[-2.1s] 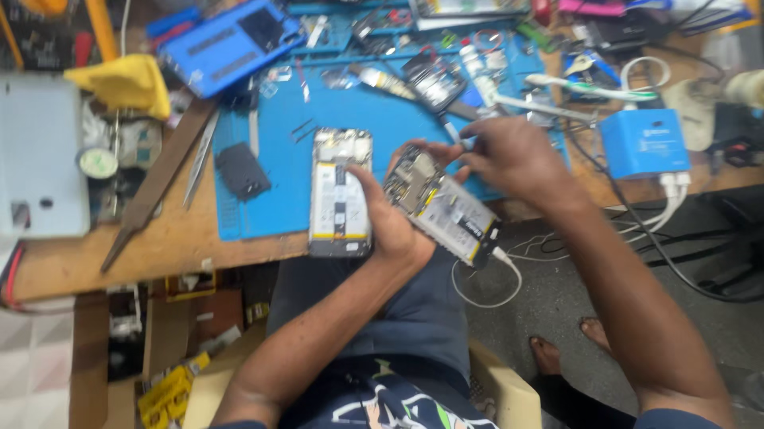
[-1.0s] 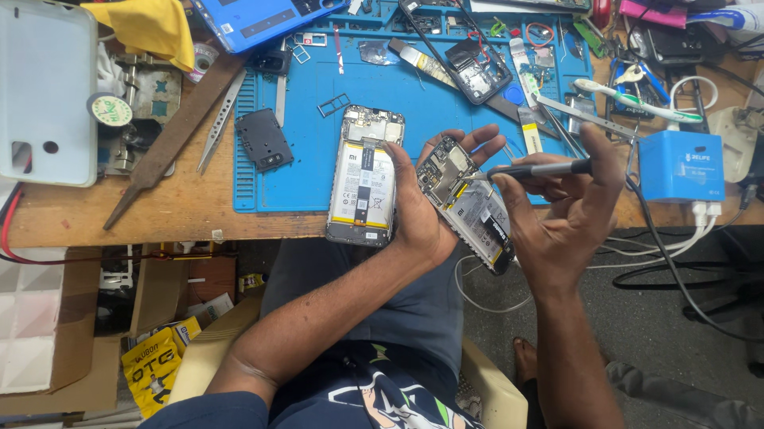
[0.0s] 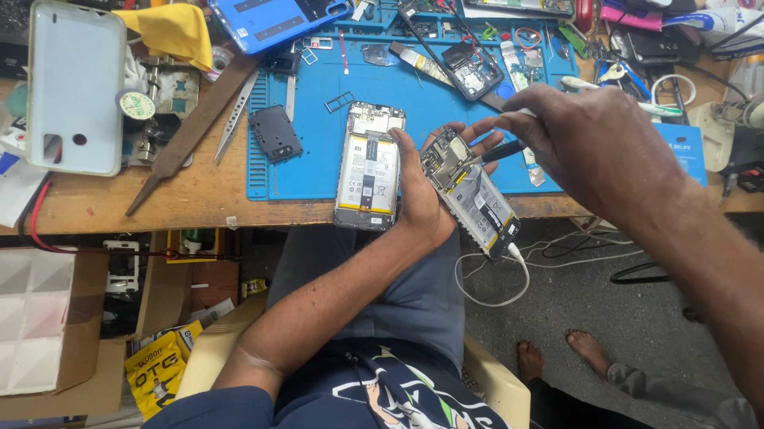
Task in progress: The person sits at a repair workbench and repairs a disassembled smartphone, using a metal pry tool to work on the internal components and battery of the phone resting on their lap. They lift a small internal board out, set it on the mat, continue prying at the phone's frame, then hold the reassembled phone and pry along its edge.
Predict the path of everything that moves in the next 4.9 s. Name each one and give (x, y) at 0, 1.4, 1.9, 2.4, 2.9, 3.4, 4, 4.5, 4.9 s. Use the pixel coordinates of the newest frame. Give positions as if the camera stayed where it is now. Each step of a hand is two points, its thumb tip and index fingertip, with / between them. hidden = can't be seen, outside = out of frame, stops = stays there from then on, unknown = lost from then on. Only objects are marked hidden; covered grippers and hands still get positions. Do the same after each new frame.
opened phone with black-labelled flex strip: (470, 194) (470, 192) (459, 198) (481, 214) (472, 220) (484, 213) (478, 217) (464, 228) (463, 226)
black curved-tip tweezers: (506, 150) (510, 150) (539, 141) (531, 177) (536, 159) (534, 190) (520, 158) (518, 152) (518, 152)
small phone motherboard: (446, 158) (446, 158) (431, 165) (462, 173) (448, 183) (468, 173) (461, 176) (443, 187) (443, 186)
white charging cable: (523, 290) (522, 292) (523, 291) (530, 331) (538, 335) (525, 332) (520, 333) (515, 344) (513, 342)
left hand: (390, 131)/(460, 128) (391, 130)/(461, 126) (377, 139)/(441, 134) (415, 135)/(478, 139) (398, 150)/(470, 146) (420, 132)/(492, 138) (406, 136)/(481, 144) (388, 152)/(466, 160) (387, 151)/(463, 158)
right hand: (524, 132)/(526, 114) (516, 161)/(500, 130) (555, 152)/(557, 134) (529, 184)/(531, 168) (543, 170)/(548, 156) (525, 187)/(531, 173) (538, 167)/(541, 158) (576, 149)/(575, 136) (585, 114)/(582, 102)

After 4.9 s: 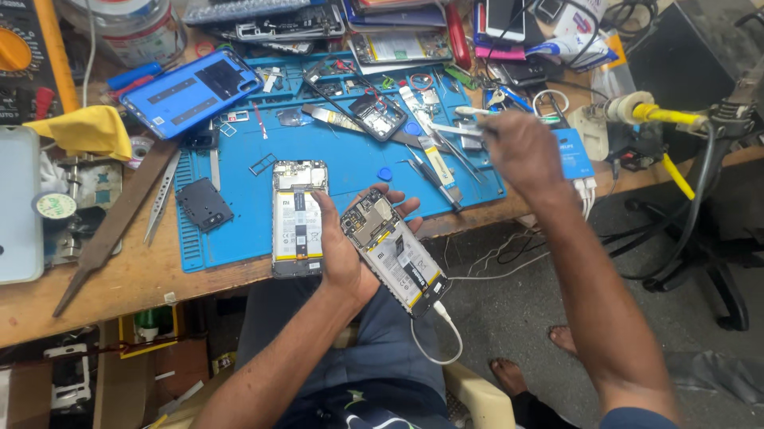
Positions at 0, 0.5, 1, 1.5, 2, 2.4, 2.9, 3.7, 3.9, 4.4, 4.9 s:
opened phone with black-labelled flex strip: (395, 250) (399, 240) (398, 243) (397, 244) (397, 242) (397, 244) (402, 243) (400, 250) (400, 252) (378, 243) (383, 245)
long silver tweezers: (468, 132) (504, 124) (557, 112) (479, 231) (476, 235) (469, 246) (474, 253) (409, 182) (428, 162) (441, 159) (481, 234)
small phone motherboard: (369, 217) (381, 204) (375, 206) (380, 208) (381, 207) (380, 208) (382, 205) (382, 204) (390, 197) (413, 185) (411, 194)
white charging cable: (460, 350) (452, 345) (458, 349) (448, 347) (447, 344) (449, 346) (448, 347) (442, 354) (442, 355) (460, 322) (457, 331)
left hand: (310, 195)/(382, 189) (317, 175)/(384, 170) (319, 181)/(389, 177) (317, 181)/(398, 176) (319, 183)/(400, 178) (319, 183)/(398, 178) (333, 176)/(397, 181) (336, 178)/(403, 182) (335, 179)/(403, 184) (282, 204)/(349, 180) (286, 225)/(347, 190)
right hand: (481, 132)/(476, 123) (453, 122)/(454, 105) (528, 127)/(560, 91) (435, 231)/(458, 218) (432, 234)/(455, 220) (430, 240)/(452, 232) (437, 242)/(459, 237) (408, 211)/(406, 180) (421, 191)/(418, 178) (429, 179)/(434, 166) (427, 234)/(426, 222)

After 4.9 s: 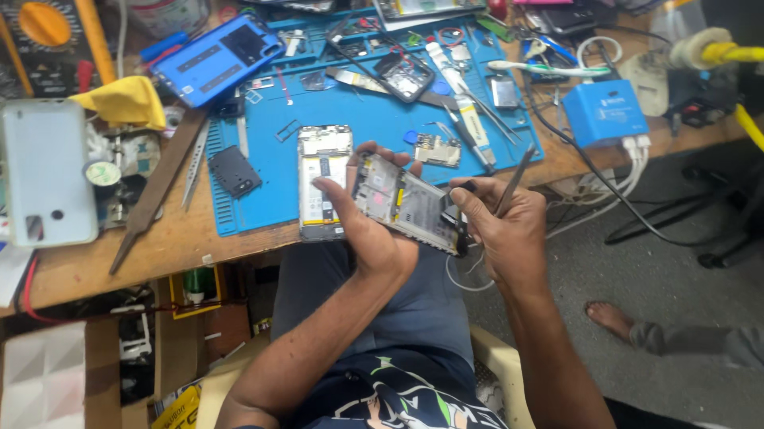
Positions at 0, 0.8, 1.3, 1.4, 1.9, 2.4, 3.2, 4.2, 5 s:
opened phone with black-labelled flex strip: (408, 203) (412, 218) (342, 291) (326, 293) (316, 302) (341, 323) (372, 311) (369, 314) (370, 275)
long silver tweezers: (511, 191) (515, 201) (408, 152) (357, 150) (324, 139) (389, 255) (409, 209) (407, 207) (435, 286)
white charging cable: (483, 286) (475, 297) (457, 352) (444, 357) (420, 373) (401, 423) (438, 406) (437, 407) hidden
left hand: (314, 183)/(372, 148) (318, 197)/(377, 165) (214, 269)/(294, 222) (196, 269)/(280, 223) (195, 273)/(276, 224) (248, 253)/(344, 221) (271, 252)/(357, 209) (276, 254)/(357, 217) (267, 259)/(328, 196)
right hand: (454, 192)/(453, 181) (485, 204)/(483, 206) (389, 179)/(389, 165) (350, 167)/(345, 148) (328, 165)/(327, 146) (373, 237)/(364, 233) (378, 224)/(372, 225) (375, 225)/(370, 224) (411, 273)/(412, 269)

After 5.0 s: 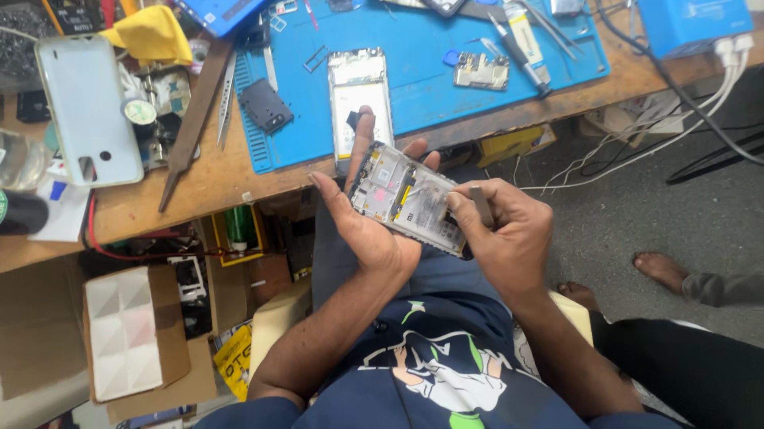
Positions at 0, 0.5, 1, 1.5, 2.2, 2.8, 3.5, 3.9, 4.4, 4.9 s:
opened phone with black-labelled flex strip: (412, 200) (414, 188) (416, 190) (417, 194) (417, 194) (417, 195) (368, 236) (370, 209) (367, 173) (261, 142)
long silver tweezers: (482, 209) (481, 205) (512, 171) (506, 168) (500, 171) (500, 170) (495, 166) (455, 201) (461, 178) (373, 101)
white charging cable: hidden hidden hidden hidden hidden hidden (462, 305) (455, 308) (435, 292) (328, 284)
left hand: (308, 181)/(366, 119) (316, 175)/(367, 111) (314, 173)/(363, 111) (323, 168)/(371, 117) (328, 158)/(380, 112) (327, 157)/(379, 111) (258, 187)/(321, 140) (251, 164)/(335, 131) (343, 160)/(366, 124) (245, 136)/(230, 96)
right hand: (456, 196)/(457, 192) (445, 212)/(469, 195) (485, 179)/(467, 181) (482, 174)/(471, 185) (482, 172)/(469, 185) (481, 172)/(466, 187) (470, 181)/(463, 161) (439, 228)/(424, 220) (441, 201)/(431, 186) (335, 156)/(379, 58)

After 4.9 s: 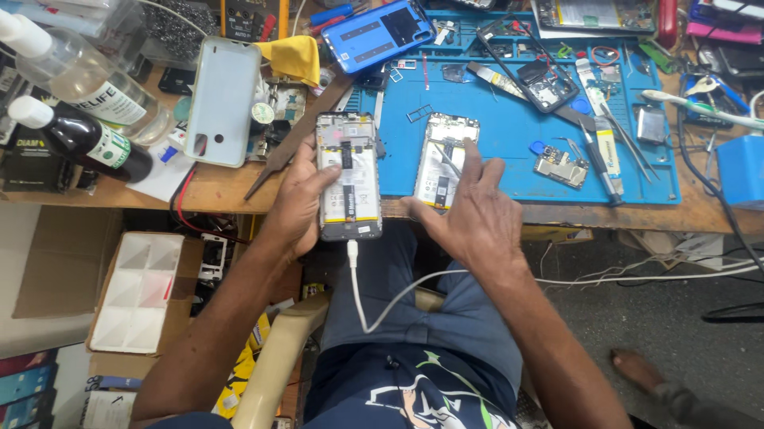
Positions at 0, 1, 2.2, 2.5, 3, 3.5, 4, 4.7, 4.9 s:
opened phone with black-labelled flex strip: (349, 175) (432, 154) (432, 158) (432, 158) (432, 158) (436, 153) (438, 155) (425, 155) (425, 155)
opened phone with exposed white battery: (445, 164) (536, 188) (323, 203) (335, 204) (338, 204) (400, 197) (400, 197) (364, 194) (342, 197)
long silver tweezers: (460, 172) (561, 213) (430, 230) (477, 231) (475, 232) (486, 224) (480, 232) (480, 252) (447, 247)
white charging cable: (364, 322) (416, 290) (421, 283) (449, 291) (442, 276) (446, 280) (447, 266) (456, 287) (433, 238)
left hand: (339, 167)/(336, 129) (415, 131)/(435, 116) (266, 201)/(316, 157) (280, 202)/(331, 160) (288, 201)/(340, 164) (356, 178)/(410, 158) (355, 176)/(410, 157) (312, 180)/(374, 152) (282, 186)/(352, 152)
right hand: (408, 207)/(477, 139) (534, 243)/(584, 170) (414, 234)/(436, 225) (462, 226)/(475, 214) (462, 216)/(472, 208) (462, 214)/(472, 208) (460, 215)/(469, 208) (458, 240)/(472, 228) (431, 239)/(441, 225)

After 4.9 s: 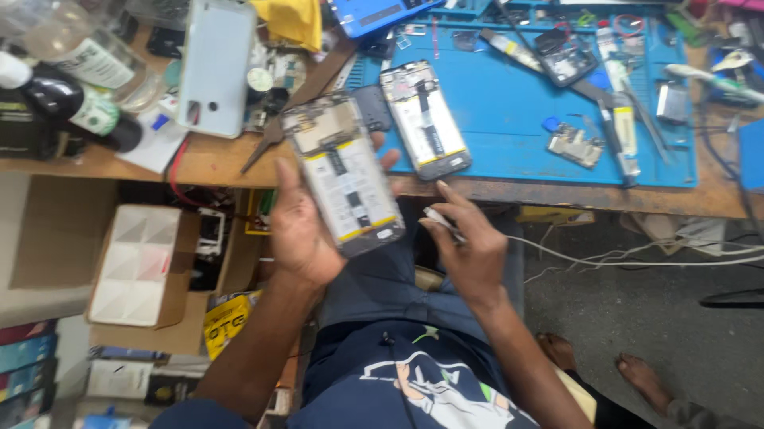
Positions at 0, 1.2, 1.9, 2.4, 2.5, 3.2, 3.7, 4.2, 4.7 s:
opened phone with exposed white battery: (344, 174) (484, 264) stops
long silver tweezers: (451, 229) (631, 287) (619, 296) (614, 307) (611, 306) (607, 288) (599, 290) (604, 286) (599, 312)
left hand: (280, 160)/(355, 126) (494, 272)/(502, 237) (494, 275)/(503, 239) (494, 275)/(504, 239) (494, 276)/(502, 241) (494, 276)/(503, 242) (494, 275)/(502, 242) (494, 279)/(505, 241) (491, 274)/(498, 241)
right hand: (435, 220)/(446, 206) (679, 282)/(616, 268) (566, 272)/(581, 261) (558, 278)/(572, 272) (556, 278)/(569, 272) (565, 273)/(572, 269) (560, 274)/(567, 267) (579, 277)/(582, 268) (550, 282)/(558, 273)

